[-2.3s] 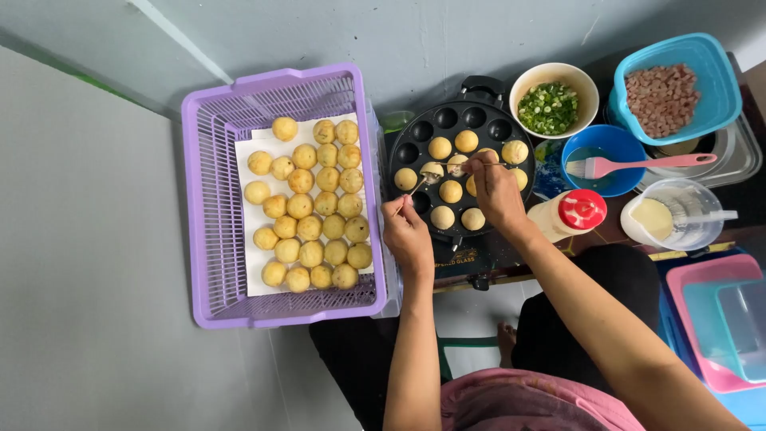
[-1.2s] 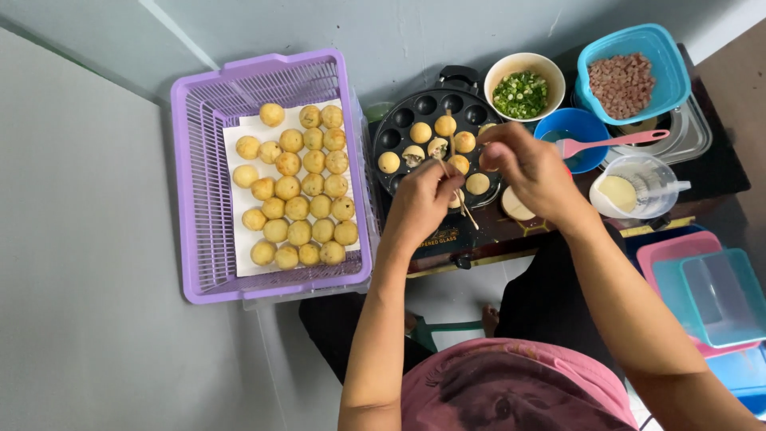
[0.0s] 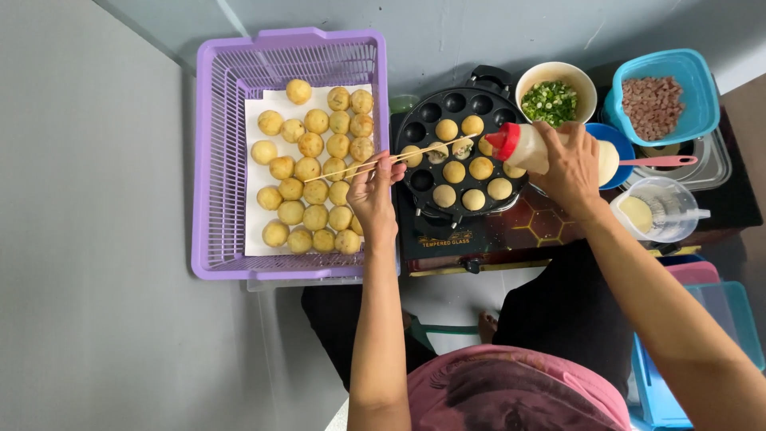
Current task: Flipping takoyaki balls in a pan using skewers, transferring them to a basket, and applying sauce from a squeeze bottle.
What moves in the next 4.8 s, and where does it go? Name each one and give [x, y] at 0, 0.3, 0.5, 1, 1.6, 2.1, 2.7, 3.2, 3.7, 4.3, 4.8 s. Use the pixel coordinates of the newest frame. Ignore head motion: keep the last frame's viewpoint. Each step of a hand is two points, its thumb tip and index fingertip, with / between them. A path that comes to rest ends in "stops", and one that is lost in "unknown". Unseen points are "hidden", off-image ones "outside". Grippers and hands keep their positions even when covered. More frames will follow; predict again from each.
squeeze bottle with red cap: [553, 152] [549, 133] [545, 129] [539, 124] [539, 124] [533, 123] [505, 130] [503, 131] [518, 138] [562, 209] [566, 206]
wooden skewer: [385, 160] [385, 160] [385, 161] [384, 162] [384, 161] [385, 162] [380, 163] [380, 162] [378, 161] [384, 158] [413, 161]
wooden skewer: [394, 159] [393, 157] [393, 159] [392, 159] [392, 160] [393, 159] [386, 159] [386, 157] [386, 157] [391, 156] [421, 160]
left hand: [384, 161]/[385, 153] [385, 160]/[386, 152] [385, 160]/[387, 152] [385, 161]/[387, 153] [385, 162]/[386, 154] [385, 162]/[387, 153] [379, 161]/[381, 153] [377, 162]/[378, 153] [376, 162]/[376, 153] [380, 159]/[381, 151] [419, 160]/[422, 153]
right hand: [530, 175]/[536, 123] [538, 155]/[520, 111] [537, 133]/[514, 112] [529, 119]/[507, 116] [527, 118]/[507, 116] [525, 122]/[500, 111] [494, 131]/[472, 122] [488, 129]/[471, 122] [500, 168]/[495, 113] [537, 217]/[582, 188] [566, 218]/[634, 200]

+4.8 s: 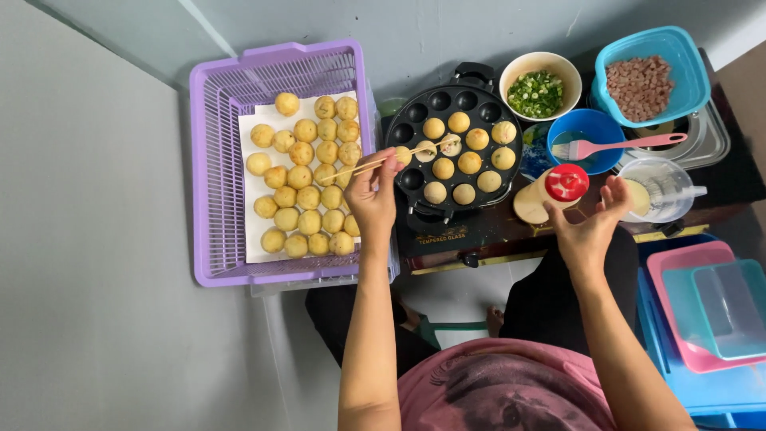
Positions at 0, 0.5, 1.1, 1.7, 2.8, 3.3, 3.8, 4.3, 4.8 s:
wooden skewer: [385, 160] [396, 158] [406, 156] [406, 153] [405, 171] stops
wooden skewer: [393, 158] [451, 127] [505, 99] [503, 98] [457, 176] [455, 170] [455, 169] [458, 169] [471, 147]
left hand: [391, 159]/[394, 152] [446, 152]/[454, 148] [407, 156]/[408, 149] [406, 151]/[408, 145] [404, 171]/[403, 166] [408, 168]/[405, 163] [410, 167]/[410, 161] [410, 169]/[409, 162] [402, 167]/[402, 161]
right hand: [548, 204]/[613, 181] [454, 157]/[443, 149] [517, 81]/[511, 93] [514, 84]/[502, 93] [458, 177]/[448, 170] [458, 175]/[446, 167] [457, 172]/[447, 166] [457, 171]/[447, 165] [484, 149]/[472, 145]

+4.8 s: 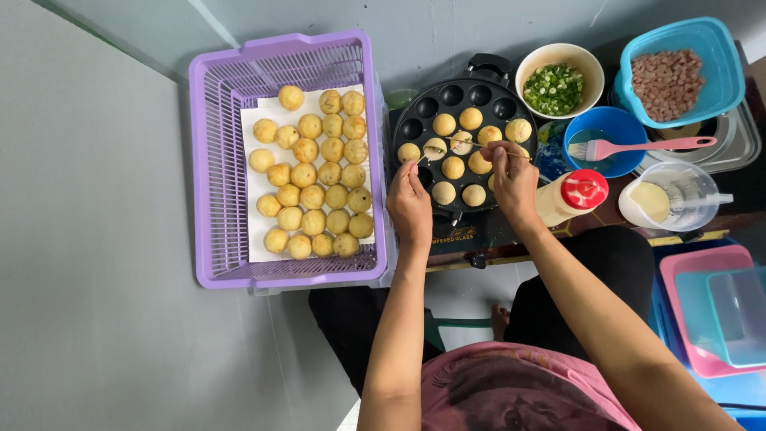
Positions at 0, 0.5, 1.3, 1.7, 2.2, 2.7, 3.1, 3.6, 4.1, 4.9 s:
wooden skewer: [487, 146] [470, 161] [481, 159] [500, 139] [491, 133] [515, 133] [489, 129] [495, 131] [491, 130] [515, 114]
left hand: [414, 166]/[413, 159] [409, 164]/[410, 158] [412, 164]/[412, 158] [408, 160]/[409, 154] [409, 159]/[410, 154] [410, 161]/[411, 154] [412, 159]/[413, 154] [414, 156]/[414, 151] [409, 158]/[411, 153] [420, 152]/[422, 147]
right hand: [502, 149]/[488, 144] [481, 156]/[469, 159] [491, 154]/[477, 155] [513, 133]/[497, 135] [503, 126]/[489, 130] [534, 127]/[516, 130] [504, 118]/[489, 126] [509, 120]/[489, 127] [505, 119]/[486, 127] [534, 105]/[518, 112]

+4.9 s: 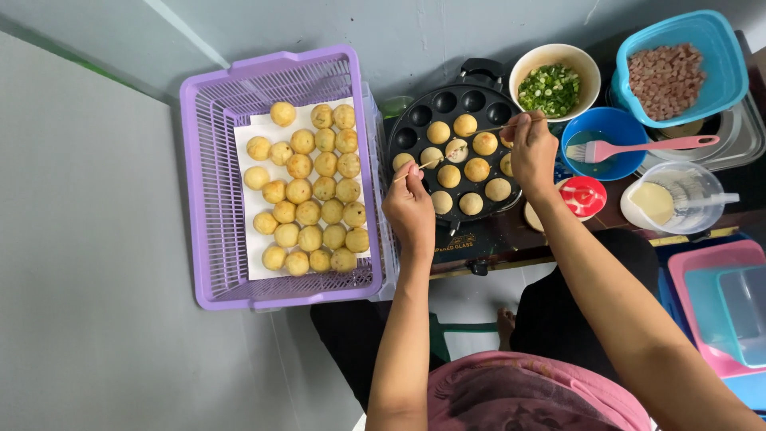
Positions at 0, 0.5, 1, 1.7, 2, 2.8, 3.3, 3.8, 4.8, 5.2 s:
wooden skewer: [415, 170] [428, 165] [436, 164] [441, 160] [441, 159] [427, 159] [460, 246] [476, 298] [439, 290] [409, 270]
wooden skewer: [509, 125] [509, 127] [509, 130] [511, 132] [508, 127] [514, 126] [488, 229] [473, 270] [512, 273] [534, 228]
left hand: [413, 168]/[414, 162] [422, 162]/[423, 156] [430, 159]/[431, 154] [431, 155]/[433, 150] [429, 155]/[431, 150] [416, 159]/[419, 153] [464, 234]/[464, 228] [480, 285]/[473, 286] [468, 288]/[472, 283] [399, 274]/[401, 263]
right hand: [528, 115]/[512, 122] [530, 115]/[514, 124] [527, 118]/[510, 127] [529, 120]/[512, 130] [521, 116]/[507, 124] [534, 115]/[515, 123] [485, 214]/[494, 229] [470, 272]/[470, 268] [500, 284]/[498, 273] [562, 231]/[542, 225]

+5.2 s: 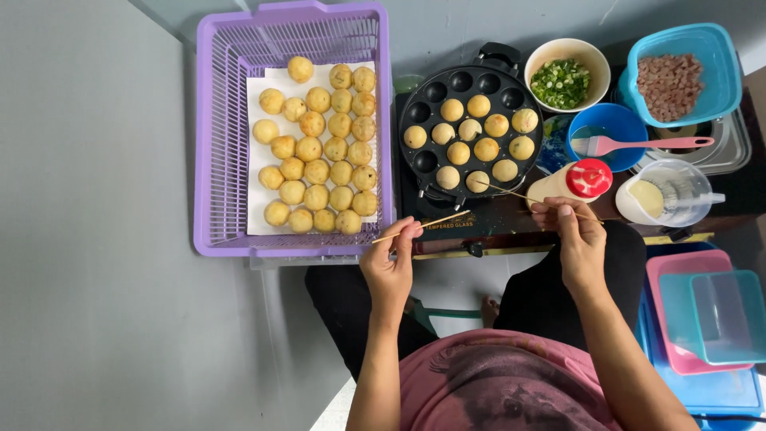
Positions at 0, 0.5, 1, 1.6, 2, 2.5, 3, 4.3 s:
wooden skewer: [420, 226] [407, 214] [410, 205] [409, 212] stops
wooden skewer: [539, 201] [526, 203] [500, 202] [463, 155] [460, 154] [468, 151] [490, 165] [504, 199]
left hand: [409, 229]/[412, 219] [398, 218]/[400, 208] [406, 214]/[407, 201] stops
right hand: [566, 204]/[546, 199] [554, 208]/[533, 202] [521, 211]/[502, 199] [474, 156]/[455, 153] [474, 154]/[454, 151] [475, 152]/[457, 149] [513, 167]/[490, 163] [524, 201]/[501, 198]

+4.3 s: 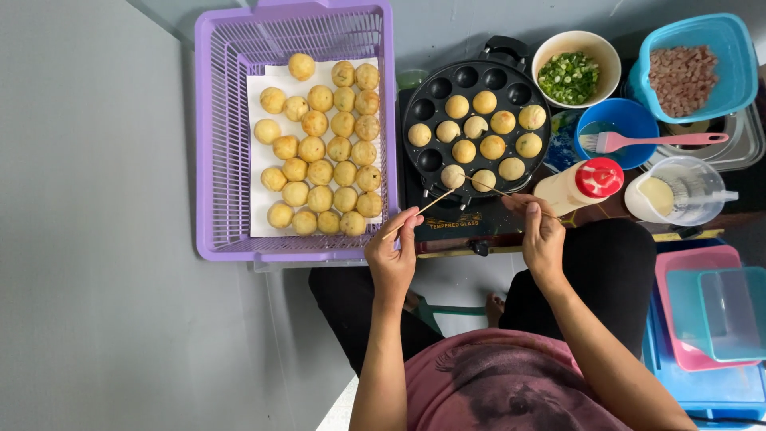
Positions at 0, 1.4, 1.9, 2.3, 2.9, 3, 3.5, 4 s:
wooden skewer: [512, 198] [563, 195] [561, 202] [560, 183] [565, 173] [565, 167] [557, 158] [558, 154]
right hand: [534, 200]/[510, 196] [583, 205]/[562, 195] [579, 208]/[559, 200] [576, 204]/[566, 189] [576, 203]/[570, 183] [572, 197]/[568, 177] [564, 177]/[560, 157] [565, 175]/[562, 155]

